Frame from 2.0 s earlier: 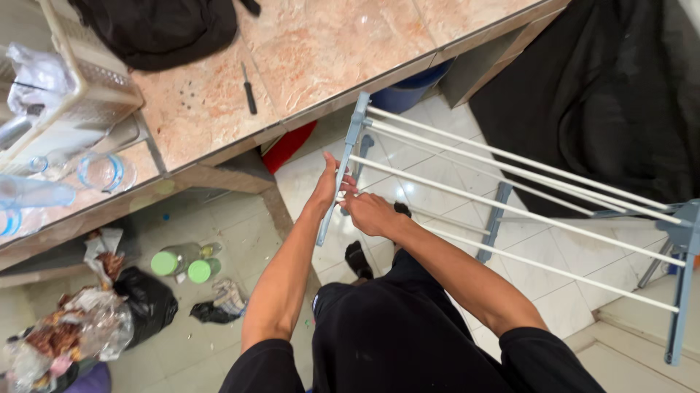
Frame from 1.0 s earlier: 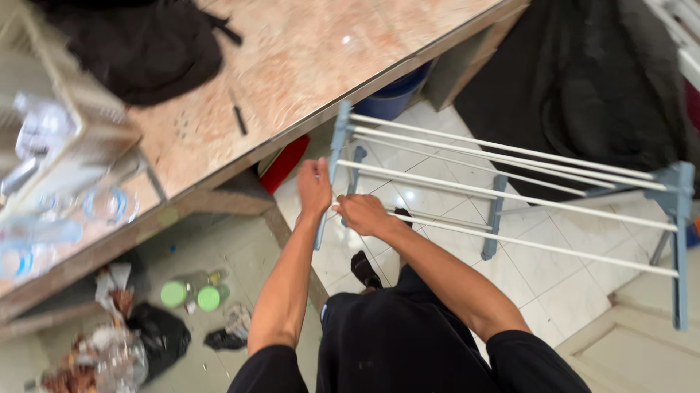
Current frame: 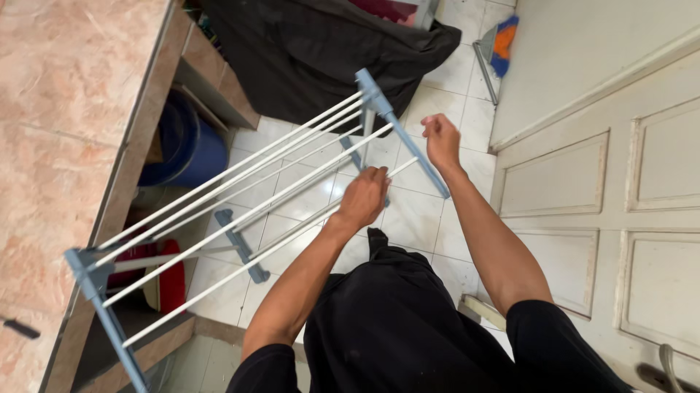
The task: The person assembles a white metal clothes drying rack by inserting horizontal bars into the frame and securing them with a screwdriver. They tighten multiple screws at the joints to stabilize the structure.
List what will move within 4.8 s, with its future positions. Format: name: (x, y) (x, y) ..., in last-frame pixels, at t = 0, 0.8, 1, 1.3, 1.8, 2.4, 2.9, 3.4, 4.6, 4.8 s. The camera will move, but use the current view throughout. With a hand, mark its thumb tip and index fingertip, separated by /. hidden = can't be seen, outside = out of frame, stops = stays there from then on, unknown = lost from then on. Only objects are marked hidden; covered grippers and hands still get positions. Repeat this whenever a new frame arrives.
white and blue clothes drying rack: (257, 207) (272, 194) (269, 198) (246, 200) (250, 197) (220, 206) (215, 205) (210, 184) (326, 137) (326, 137)
left hand: (387, 183)/(385, 174) (412, 158)/(405, 172) (409, 157)/(401, 167) (378, 171)/(365, 152) (243, 249)/(215, 236) (133, 354)/(97, 335) (107, 338)/(85, 316) (82, 296)/(65, 272) (8, 244)/(11, 225) outside
right hand: (430, 118)/(424, 125) (414, 133)/(411, 151) (410, 128)/(409, 145) (369, 144)/(370, 116) (296, 206)/(285, 175) (218, 270)/(192, 226) (211, 262)/(190, 217) (189, 254)/(181, 201) (14, 236)/outside outside

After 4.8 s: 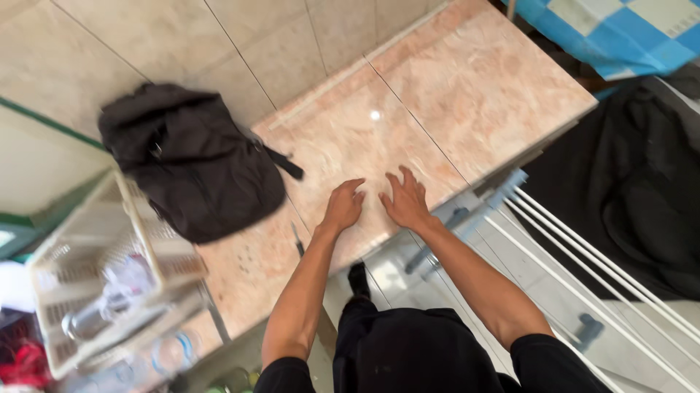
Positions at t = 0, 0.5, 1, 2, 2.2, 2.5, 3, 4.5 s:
white and blue clothes drying rack: (602, 306) (602, 306) (602, 306) (602, 306) (602, 306) (602, 306) (602, 306) (533, 258)
long white metal rod: (355, 63) (355, 63) (366, 57) (442, 120) (411, 165) (383, 220) (386, 298) outside
left hand: (362, 194)/(363, 180) (289, 127)/(287, 119) (292, 130)/(289, 122) (294, 209)/(299, 216) (328, 221)/(324, 218) (326, 260)/(321, 257) (387, 327)/(371, 315) outside
right hand: (380, 192)/(388, 169) (327, 154)/(334, 143) (326, 154)/(332, 148) (418, 129)/(416, 127) (380, 178)/(382, 175) (435, 197)/(427, 195) (420, 322)/(411, 311) outside

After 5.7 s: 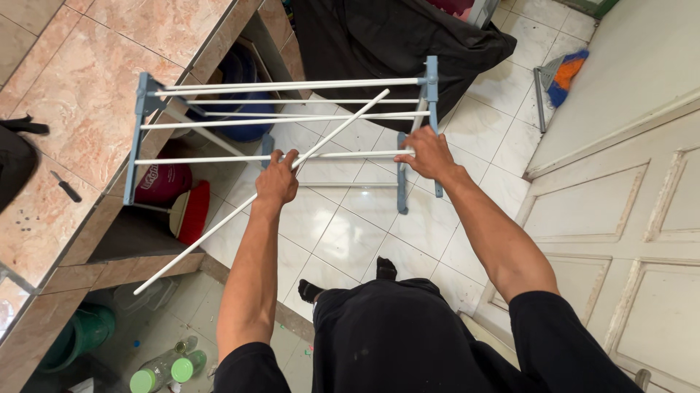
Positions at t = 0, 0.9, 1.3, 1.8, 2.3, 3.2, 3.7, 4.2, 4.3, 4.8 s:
white and blue clothes drying rack: (290, 120) (272, 118) (273, 121) (276, 121) (277, 121) (278, 120) (276, 118) (270, 123) (268, 125) (264, 127)
long white metal rod: (271, 186) (247, 195) (251, 202) (256, 205) (259, 208) (256, 202) (250, 187) (252, 189) (254, 189) (258, 206)
left hand: (294, 169)/(296, 152) (302, 191)/(302, 190) (308, 199)/(307, 198) (308, 202)/(307, 200) (307, 207)/(308, 200) (320, 203)/(320, 194) (369, 192)/(355, 190) (374, 194)/(354, 199) (374, 192)/(356, 198) (382, 193)/(360, 212)
right hand: (394, 161)/(401, 147) (441, 156)/(419, 173) (442, 159)/(425, 180) (440, 162)/(426, 186) (438, 161)/(425, 186) (439, 159)/(421, 183) (437, 154)/(423, 170) (433, 156)/(427, 178) stops

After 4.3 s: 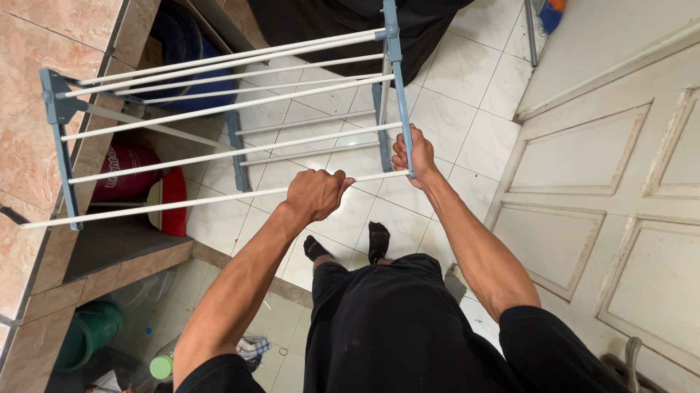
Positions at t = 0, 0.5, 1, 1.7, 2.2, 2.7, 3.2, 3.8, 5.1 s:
long white metal rod: (221, 199) (232, 214) (240, 212) (241, 211) (234, 204) (227, 202) (238, 196) (233, 203) (242, 202)
left hand: (352, 178)/(335, 186) (363, 175)/(343, 198) (368, 184)/(348, 189) (382, 171)/(360, 190) (385, 168)/(353, 186) (384, 174)/(360, 178) (382, 168)/(365, 176) (389, 165)/(365, 189) (391, 169)/(369, 183)

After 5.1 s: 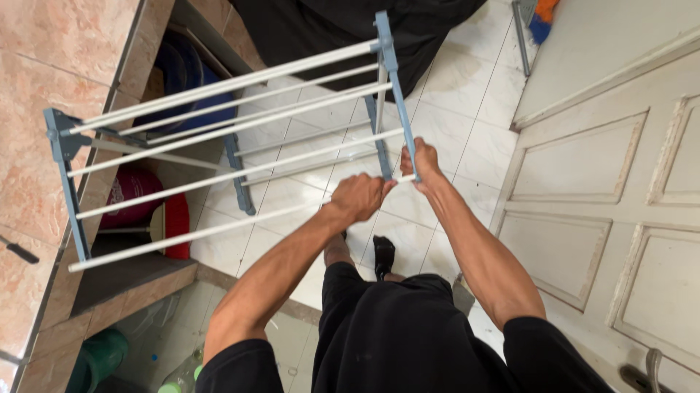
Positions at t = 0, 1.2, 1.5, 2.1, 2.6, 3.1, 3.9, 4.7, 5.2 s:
white and blue clothes drying rack: (235, 133) (230, 134) (235, 132) (237, 137) (209, 140) (172, 156) (159, 158) (155, 156) (151, 154)
long white metal rod: (246, 222) (236, 219) (245, 212) (255, 202) (249, 202) (230, 214) (249, 201) (251, 196) (240, 197)
left hand: (395, 184)/(372, 198) (394, 182)/(372, 189) (380, 192)/(369, 180) (260, 203)/(255, 193) (124, 260)/(97, 251) (99, 270)/(82, 258) (93, 272)/(84, 262) (92, 272)/(76, 257) (89, 269)/(81, 266)
right hand: (415, 139)/(411, 154) (413, 136)/(408, 151) (416, 131)/(409, 145) (313, 180)/(316, 163) (198, 230)/(198, 221) (109, 270)/(104, 258) (112, 257)/(119, 254) (119, 251)/(133, 254) (108, 255)/(125, 256)

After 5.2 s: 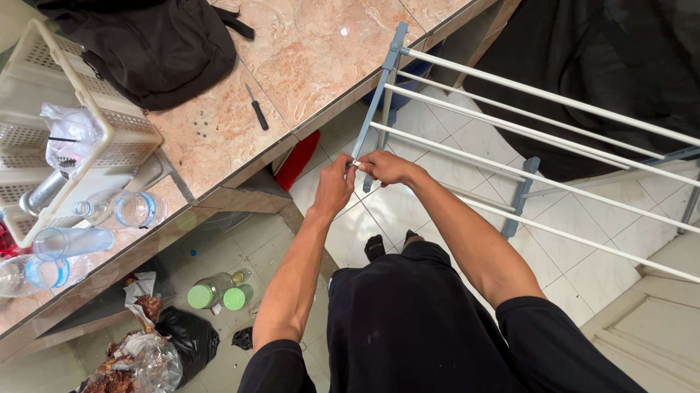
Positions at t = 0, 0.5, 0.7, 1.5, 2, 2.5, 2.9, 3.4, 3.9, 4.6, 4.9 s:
white and blue clothes drying rack: (525, 142) (525, 143) (526, 145) (552, 167) (578, 182) (599, 177) (605, 145) (601, 141) (597, 154) (600, 141) (601, 142)
long white metal rod: (527, 222) (528, 222) (528, 227) (533, 243) (540, 254) (549, 240) (545, 227) (537, 220) (544, 222) (543, 206) (544, 202)
left hand: (354, 168)/(352, 161) (354, 168)/(353, 160) (353, 169)/(352, 163) (367, 161)/(366, 157) (395, 138)/(395, 135) (419, 101)/(419, 99) (429, 87)/(430, 82) (431, 85)/(432, 79) (426, 90)/(435, 76) (428, 79)/(436, 67) (430, 77)/(439, 65)
right hand: (358, 165)/(359, 173) (364, 162)/(365, 155) (420, 146)/(442, 117) (462, 171)/(488, 155) (484, 166)/(512, 155) (426, 109)/(431, 104) (434, 101)/(425, 92) (434, 104)/(427, 96) (434, 103)/(429, 90) (440, 93)/(433, 84) (440, 88)/(436, 79)

